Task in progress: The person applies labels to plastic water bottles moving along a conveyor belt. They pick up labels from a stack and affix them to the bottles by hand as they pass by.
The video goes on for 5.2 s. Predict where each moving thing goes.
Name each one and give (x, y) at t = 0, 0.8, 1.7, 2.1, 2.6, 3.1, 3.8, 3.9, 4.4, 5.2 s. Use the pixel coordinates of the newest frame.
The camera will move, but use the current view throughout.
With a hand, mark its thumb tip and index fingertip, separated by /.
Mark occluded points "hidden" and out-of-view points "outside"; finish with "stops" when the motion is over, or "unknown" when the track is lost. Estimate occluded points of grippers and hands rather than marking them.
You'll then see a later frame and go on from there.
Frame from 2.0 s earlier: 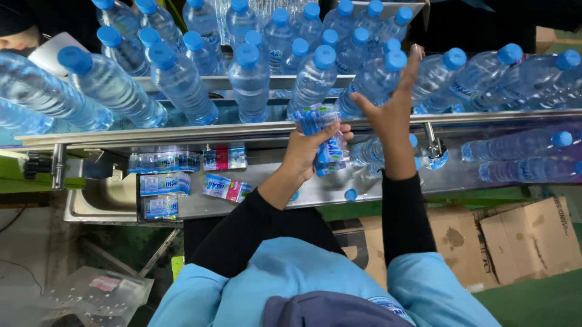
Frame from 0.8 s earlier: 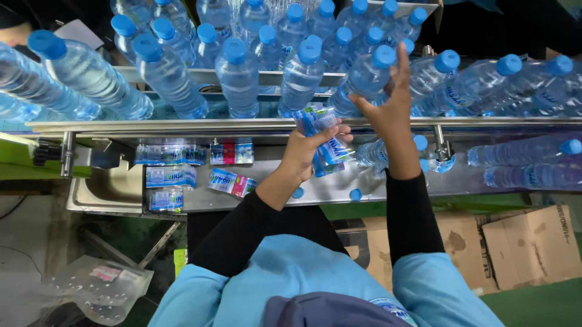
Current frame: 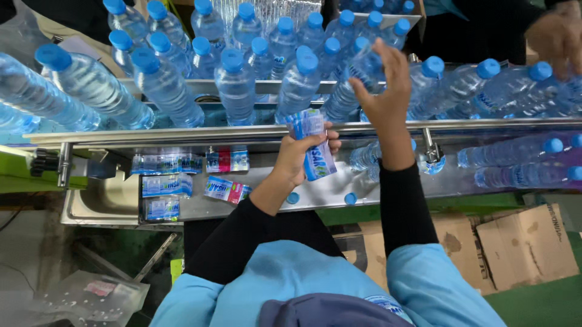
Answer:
stack of blue bottle labels: (313, 145) (323, 148) (320, 145) (320, 143) (328, 146) (320, 139) (317, 143) (318, 144) (329, 148) (362, 146)
blue sleeve label: (364, 69) (460, 91) (460, 91) (460, 91) hidden hidden hidden hidden hidden hidden
blue sleeve label: hidden hidden hidden (329, 130) (357, 73) (401, 100) (401, 100) (401, 100) hidden hidden
blue sleeve label: hidden hidden hidden hidden hidden hidden (339, 122) (345, 129) (433, 52) (434, 101)
left hand: (326, 138)/(331, 128) (339, 132)/(335, 132) (338, 130)/(336, 127) (339, 124)/(332, 124) (331, 126)/(340, 124) (331, 127)/(327, 123) (328, 131)/(322, 127) (327, 133)/(323, 129) (341, 134)/(345, 127) (375, 130)/(377, 130)
right hand: (350, 77)/(378, 46) (351, 128)/(377, 111) (344, 123)/(401, 91) (330, 144)/(342, 117) (358, 84)/(357, 74) (345, 109)/(401, 74) (349, 127)/(353, 121) (361, 123)/(369, 115) (440, 62)/(441, 66) (440, 94)/(504, 63)

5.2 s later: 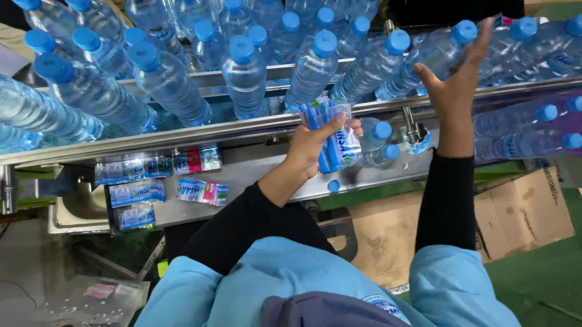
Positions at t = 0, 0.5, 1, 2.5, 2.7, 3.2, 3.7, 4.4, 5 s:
stack of blue bottle labels: (333, 135) (339, 125) (355, 132) (343, 138) (345, 140) (339, 139) (336, 133) (342, 139) (341, 141)
blue sleeve label: hidden (378, 110) (429, 29) hidden hidden hidden hidden hidden hidden
blue sleeve label: hidden hidden hidden (437, 71) (470, 68) (470, 68) hidden hidden hidden
blue sleeve label: hidden hidden hidden hidden hidden (359, 38) (361, 78) hidden hidden
blue sleeve label: hidden hidden hidden hidden hidden hidden hidden (424, 40) (401, 75)
left hand: (344, 117)/(348, 115) (362, 109)/(351, 108) (368, 126)/(377, 112) (361, 124)/(363, 121) (363, 123)/(362, 125) (345, 111)/(358, 115) (352, 116)/(353, 116) (345, 106)/(362, 121) (359, 127)/(361, 125)
right hand: (417, 67)/(488, 26) (388, 109)/(395, 100) (427, 41)/(432, 41) (438, 59)/(507, 20) (437, 91)/(498, 65) (367, 47)/(372, 49) (365, 64)/(416, 16) (419, 63)/(427, 63) (399, 73)/(464, 36)

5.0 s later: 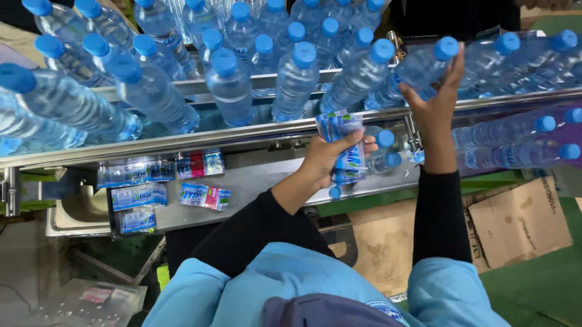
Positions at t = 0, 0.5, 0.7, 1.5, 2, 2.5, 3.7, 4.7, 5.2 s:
stack of blue bottle labels: (344, 147) (332, 145) (318, 149) (307, 144) (312, 142) (319, 142) (321, 150) (311, 141) (318, 145)
blue sleeve label: (405, 84) (445, 81) (445, 81) hidden hidden hidden hidden hidden hidden
blue sleeve label: hidden (365, 92) (307, 51) (346, 90) hidden hidden hidden hidden hidden
blue sleeve label: hidden hidden hidden (319, 119) (362, 55) (413, 41) hidden hidden hidden
blue sleeve label: hidden hidden hidden hidden hidden hidden (374, 51) (416, 87) hidden
blue sleeve label: hidden hidden hidden hidden hidden hidden hidden (333, 119) (410, 59)
left hand: (362, 133)/(364, 132) (332, 112)/(343, 124) (321, 127)/(331, 122) (317, 120)/(312, 119) (322, 128)/(327, 121) (334, 132)/(338, 121) (327, 124)/(341, 130) (313, 116)/(315, 118) (330, 127)/(327, 121)
right hand: (401, 81)/(466, 46) (373, 93)/(381, 94) (314, 67)/(321, 61) (338, 123)/(343, 123) (360, 69)/(362, 67) (397, 46)/(402, 43) (373, 53)/(371, 49) (339, 121)/(341, 108) (428, 60)/(428, 61)

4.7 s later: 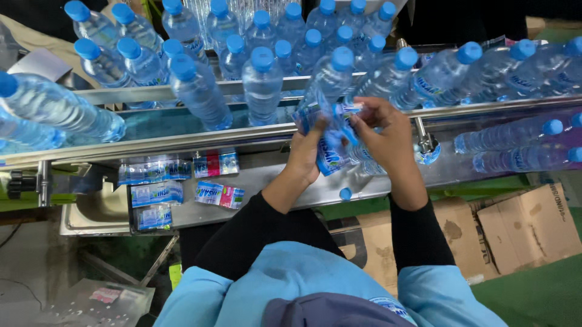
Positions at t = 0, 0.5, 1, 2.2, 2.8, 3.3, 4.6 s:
stack of blue bottle labels: (325, 142) (332, 144) (338, 146) (340, 158) (339, 160) (341, 163) (339, 152)
blue sleeve label: (347, 120) (422, 63) (413, 55) hidden hidden hidden hidden
blue sleeve label: hidden (352, 115) (361, 125) (394, 60) (435, 55) (471, 56) hidden
left hand: (328, 117)/(329, 119) (344, 127)/(340, 122) (351, 130)/(347, 121) (345, 134)/(355, 142) (351, 152)/(358, 144) (356, 157)/(361, 145) (362, 150)/(354, 141)
right hand: (353, 122)/(356, 109) (439, 63)/(439, 64) (413, 50)/(431, 42) (409, 69)/(415, 63) (433, 70)/(475, 36) (461, 62)/(500, 40) (380, 128)/(380, 130)

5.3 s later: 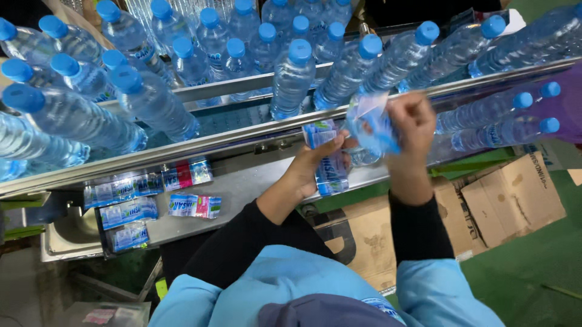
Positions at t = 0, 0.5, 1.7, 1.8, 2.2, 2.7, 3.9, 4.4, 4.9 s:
stack of blue bottle labels: (326, 158) (320, 158) (296, 156) (300, 156) (301, 151) (294, 152) (308, 149) (295, 143) (295, 146)
blue sleeve label: (373, 123) (407, 40) hidden hidden hidden hidden hidden hidden hidden
blue sleeve label: hidden hidden (325, 38) (319, 60) (331, 86) hidden hidden hidden hidden
blue sleeve label: hidden hidden hidden hidden hidden hidden (324, 120) (312, 47) (314, 85)
left hand: (341, 139)/(342, 135) (327, 151)/(337, 130) (300, 139)/(307, 129) (307, 145)/(312, 127) (313, 130)/(313, 129) (287, 122)/(309, 128) (324, 127)/(318, 123) (301, 125)/(308, 114) (305, 122)/(306, 121)
right hand: (391, 108)/(392, 114) (407, 39)/(419, 25) (321, 49)/(319, 44) (320, 53)/(332, 21) (329, 90)/(377, 44) (365, 54)/(368, 55) (333, 120)/(334, 117) (315, 59)/(319, 56) (310, 97)/(344, 43)

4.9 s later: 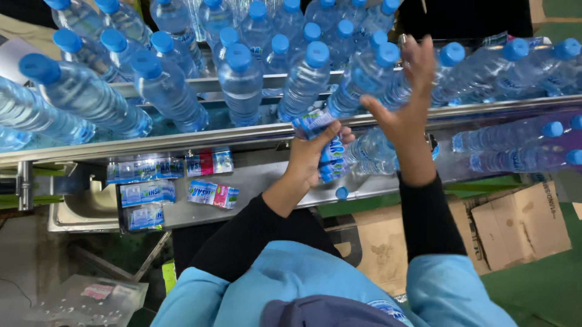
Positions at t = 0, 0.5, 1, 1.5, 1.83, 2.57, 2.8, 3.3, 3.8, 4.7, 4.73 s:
stack of blue bottle labels: (325, 146) (330, 142) (338, 149) (337, 146) (341, 147) (338, 151) (345, 150) (345, 144) (349, 147) (354, 144) (356, 145)
blue sleeve label: hidden (332, 123) (437, 57) (416, 78) hidden hidden hidden hidden hidden hidden hidden
blue sleeve label: hidden hidden hidden hidden hidden (400, 63) (404, 85) (404, 85) hidden hidden hidden
blue sleeve label: hidden hidden hidden hidden hidden hidden hidden (379, 115) (418, 53) (428, 84) (428, 84)
left hand: (340, 124)/(339, 124) (334, 115)/(336, 124) (338, 124)/(354, 127) (352, 129)/(350, 128) (355, 128)/(348, 123) (352, 141)/(357, 130) (361, 136)/(361, 132) (361, 125)/(354, 119) (355, 150)/(365, 120) (368, 138)/(371, 130) (369, 138)/(373, 134)
right hand: (350, 100)/(397, 51) (343, 143)/(348, 118) (436, 63)/(438, 69) (418, 72)/(480, 42) (394, 116)/(429, 94) (400, 58)/(432, 29) (400, 87)/(472, 52) (397, 112)/(400, 111) (446, 48)/(438, 44) (425, 77)/(500, 37) (427, 78)/(503, 40)

